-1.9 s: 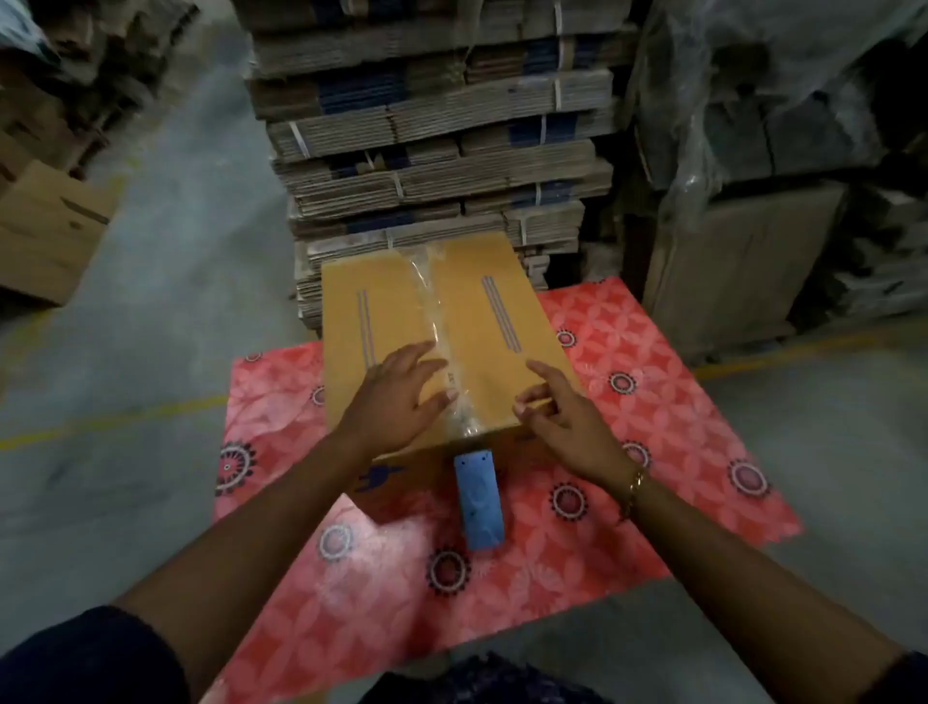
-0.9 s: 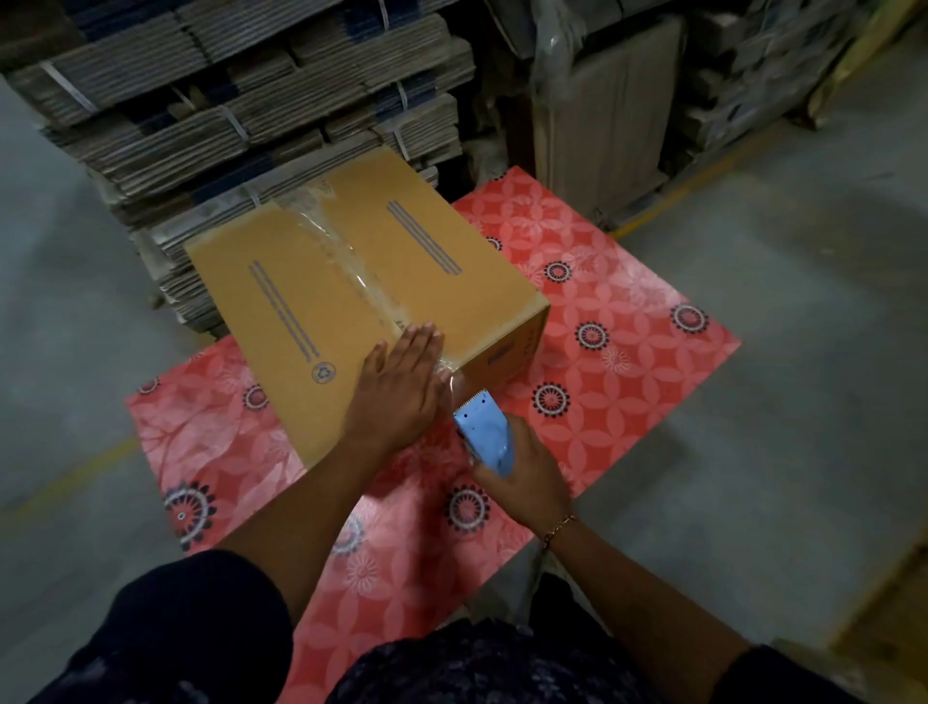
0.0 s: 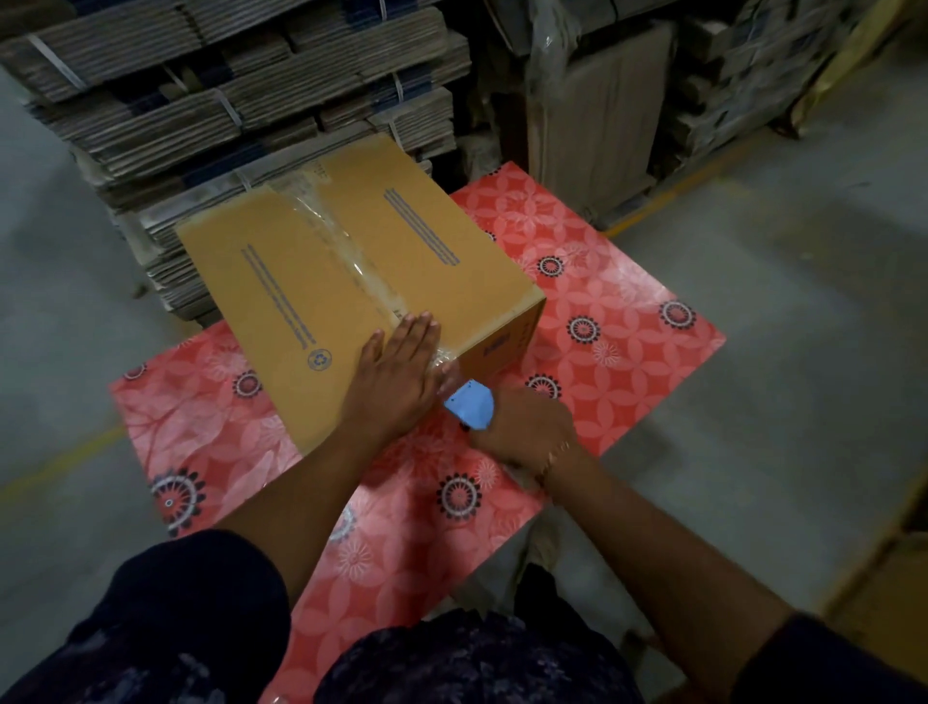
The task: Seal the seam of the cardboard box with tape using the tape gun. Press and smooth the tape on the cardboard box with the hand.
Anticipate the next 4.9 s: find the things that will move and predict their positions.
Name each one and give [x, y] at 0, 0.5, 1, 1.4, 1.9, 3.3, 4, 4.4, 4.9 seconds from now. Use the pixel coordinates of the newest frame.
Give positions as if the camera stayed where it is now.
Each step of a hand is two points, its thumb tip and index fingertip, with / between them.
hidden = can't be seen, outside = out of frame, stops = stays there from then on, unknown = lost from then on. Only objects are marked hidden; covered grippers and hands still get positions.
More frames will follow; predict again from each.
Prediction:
blue tape gun with tape roll: [477, 409] [487, 456] [483, 482] [490, 483] stops
left hand: [437, 365]/[430, 325] [439, 363]/[429, 325] [439, 362]/[428, 324] [444, 365]/[428, 323] [424, 396]/[430, 322] [444, 374]/[432, 325] [446, 383]/[430, 331] [446, 390]/[430, 324] [439, 375]/[429, 327]
right hand: [469, 427]/[486, 407] [486, 479]/[497, 432] [497, 517]/[477, 475] [486, 352]/[495, 290] [502, 368]/[493, 292] [512, 363]/[492, 291] [506, 366]/[491, 292] [449, 367]/[444, 297] [456, 364]/[446, 302]

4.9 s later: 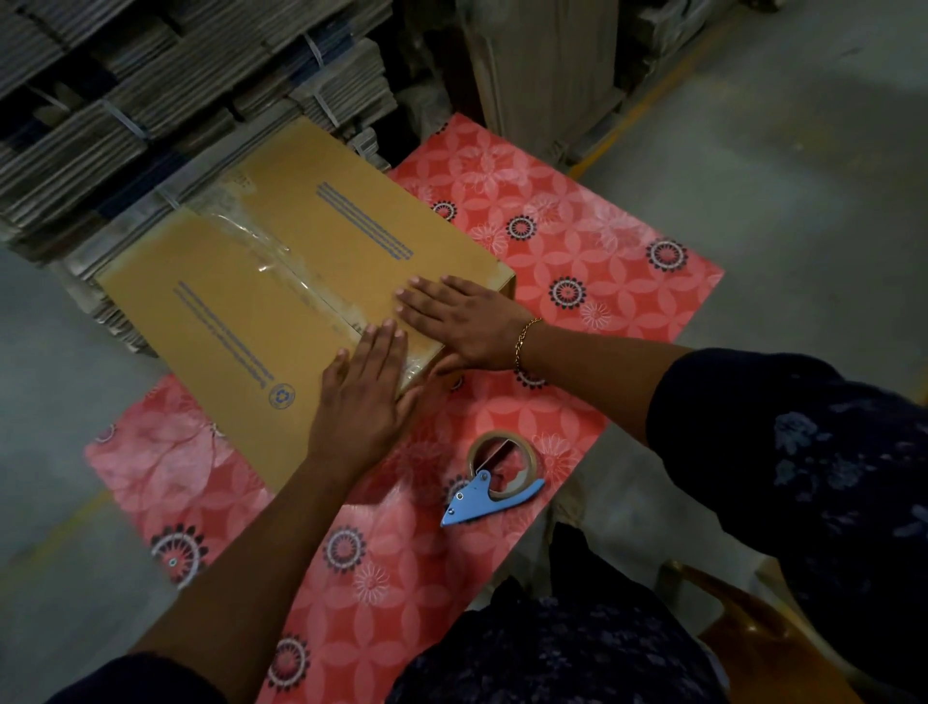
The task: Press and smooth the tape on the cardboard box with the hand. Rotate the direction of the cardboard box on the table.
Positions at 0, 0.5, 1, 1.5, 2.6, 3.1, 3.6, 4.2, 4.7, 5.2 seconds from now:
brown cardboard box: [302, 295] [303, 298] [303, 297] [306, 297] [329, 316] [226, 402] [224, 424] stops
blue tape gun with tape roll: [494, 482] [494, 482] [494, 482] [494, 482] [494, 482] [494, 482] [494, 482] [488, 480] [447, 425] [326, 338]
left hand: [414, 387]/[394, 335] [423, 380]/[394, 336] [405, 413]/[395, 338] [404, 402]/[397, 334] [279, 451]/[277, 458] [158, 585]/[171, 579] [241, 549]/[198, 539] [434, 492]/[426, 471] [380, 425]/[443, 431] [296, 338]/[353, 303]
right hand: [431, 370]/[407, 303] [438, 379]/[409, 306] [446, 377]/[406, 306] [454, 367]/[406, 306] [445, 280]/[450, 279] [353, 363]/[359, 347] [434, 372]/[442, 374] [505, 471]/[530, 455] [446, 379]/[420, 365] [454, 318]/[458, 345]

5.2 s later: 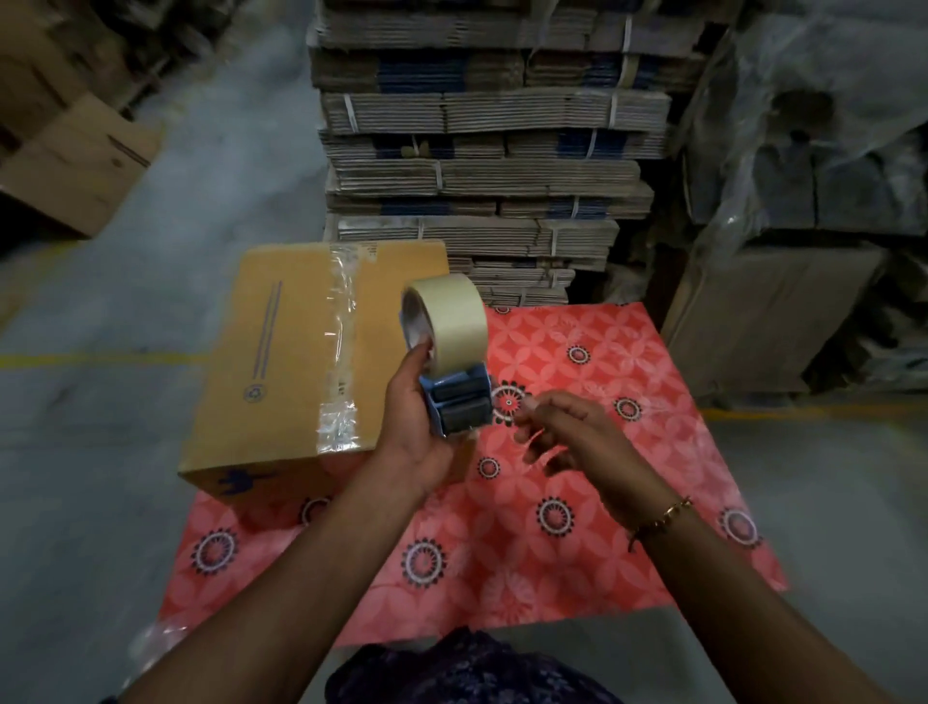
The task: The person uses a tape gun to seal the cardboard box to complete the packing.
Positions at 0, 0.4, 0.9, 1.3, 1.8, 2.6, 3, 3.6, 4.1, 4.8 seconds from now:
blue tape gun with tape roll: [448, 354] [470, 341] [468, 332] [453, 326] [424, 325] [434, 388] stops
left hand: [435, 340]/[479, 348] [464, 336]/[496, 338] [459, 328]/[472, 324] [451, 320]/[471, 334] [418, 322]/[446, 328] [398, 391]/[388, 376] [441, 476]/[444, 458] [452, 464]/[450, 464] [452, 465]/[453, 459] [456, 447]/[451, 461]
right hand: [528, 403]/[517, 423] [508, 405]/[508, 449] [515, 392]/[503, 406] [485, 395]/[486, 411] [476, 430]/[481, 437] [462, 473]/[467, 483] [463, 471]/[463, 482] [486, 465]/[485, 440] [478, 455]/[477, 455] [477, 444]/[477, 451]

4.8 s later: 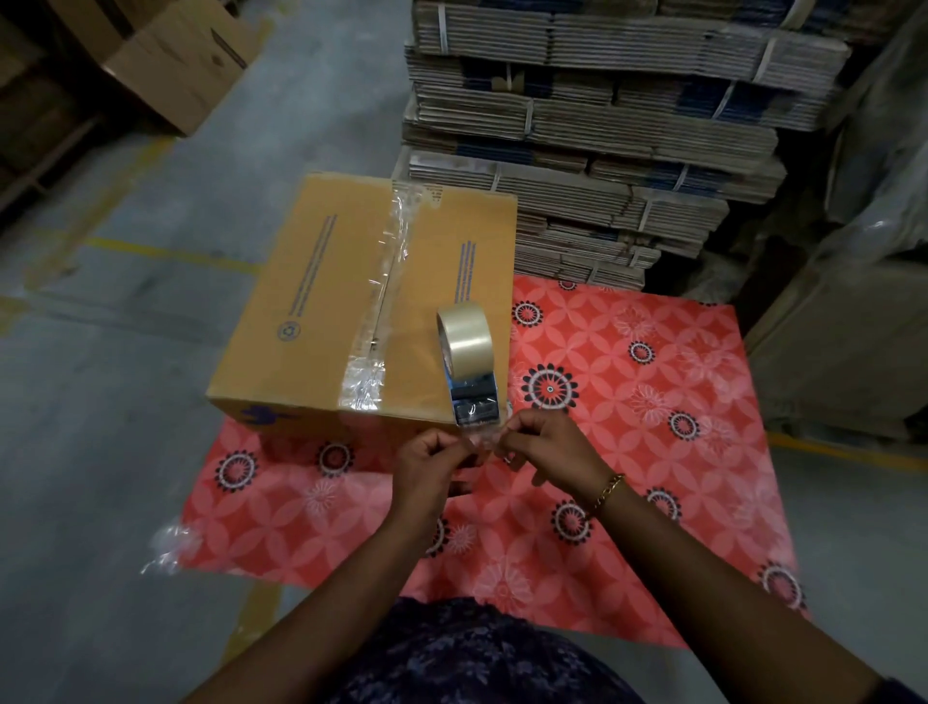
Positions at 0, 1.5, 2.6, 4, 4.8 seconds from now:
left hand: [478, 437]/[469, 452] [491, 431]/[464, 447] [456, 431]/[467, 456] [468, 446]/[475, 456] [443, 363]/[461, 354]
right hand: [501, 438]/[500, 446] [494, 436]/[494, 455] [488, 437]/[487, 458] [491, 441]/[489, 451] [491, 387]/[490, 352]

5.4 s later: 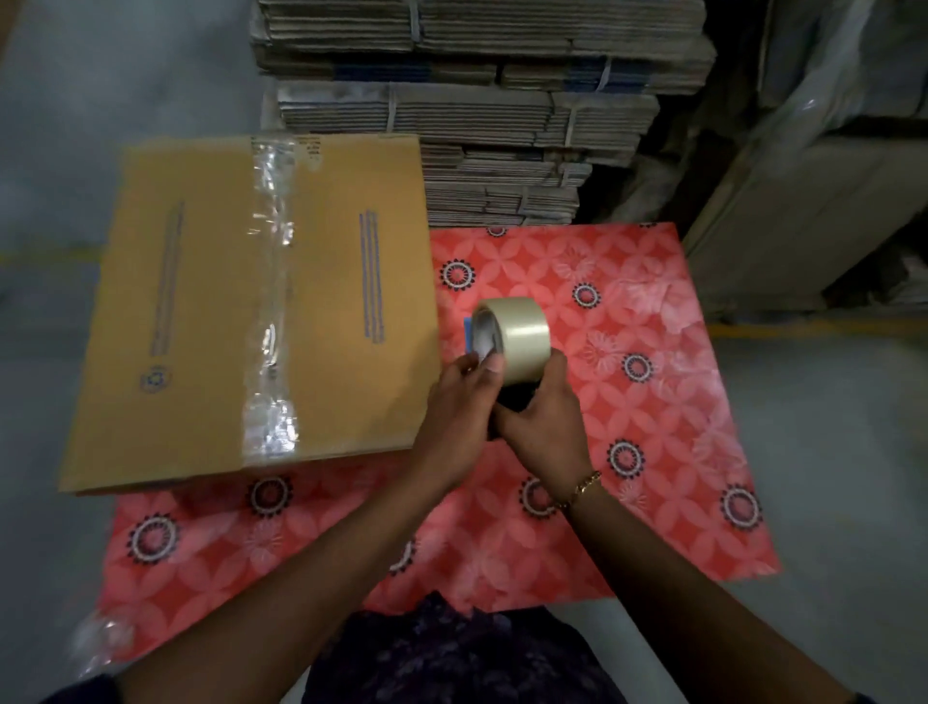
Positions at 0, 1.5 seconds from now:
blue tape gun with tape roll: [508, 353] [639, 347]
left hand: [498, 349]/[498, 358] [563, 403]/[551, 385]
right hand: [480, 396]/[523, 367] [635, 378]/[641, 382]

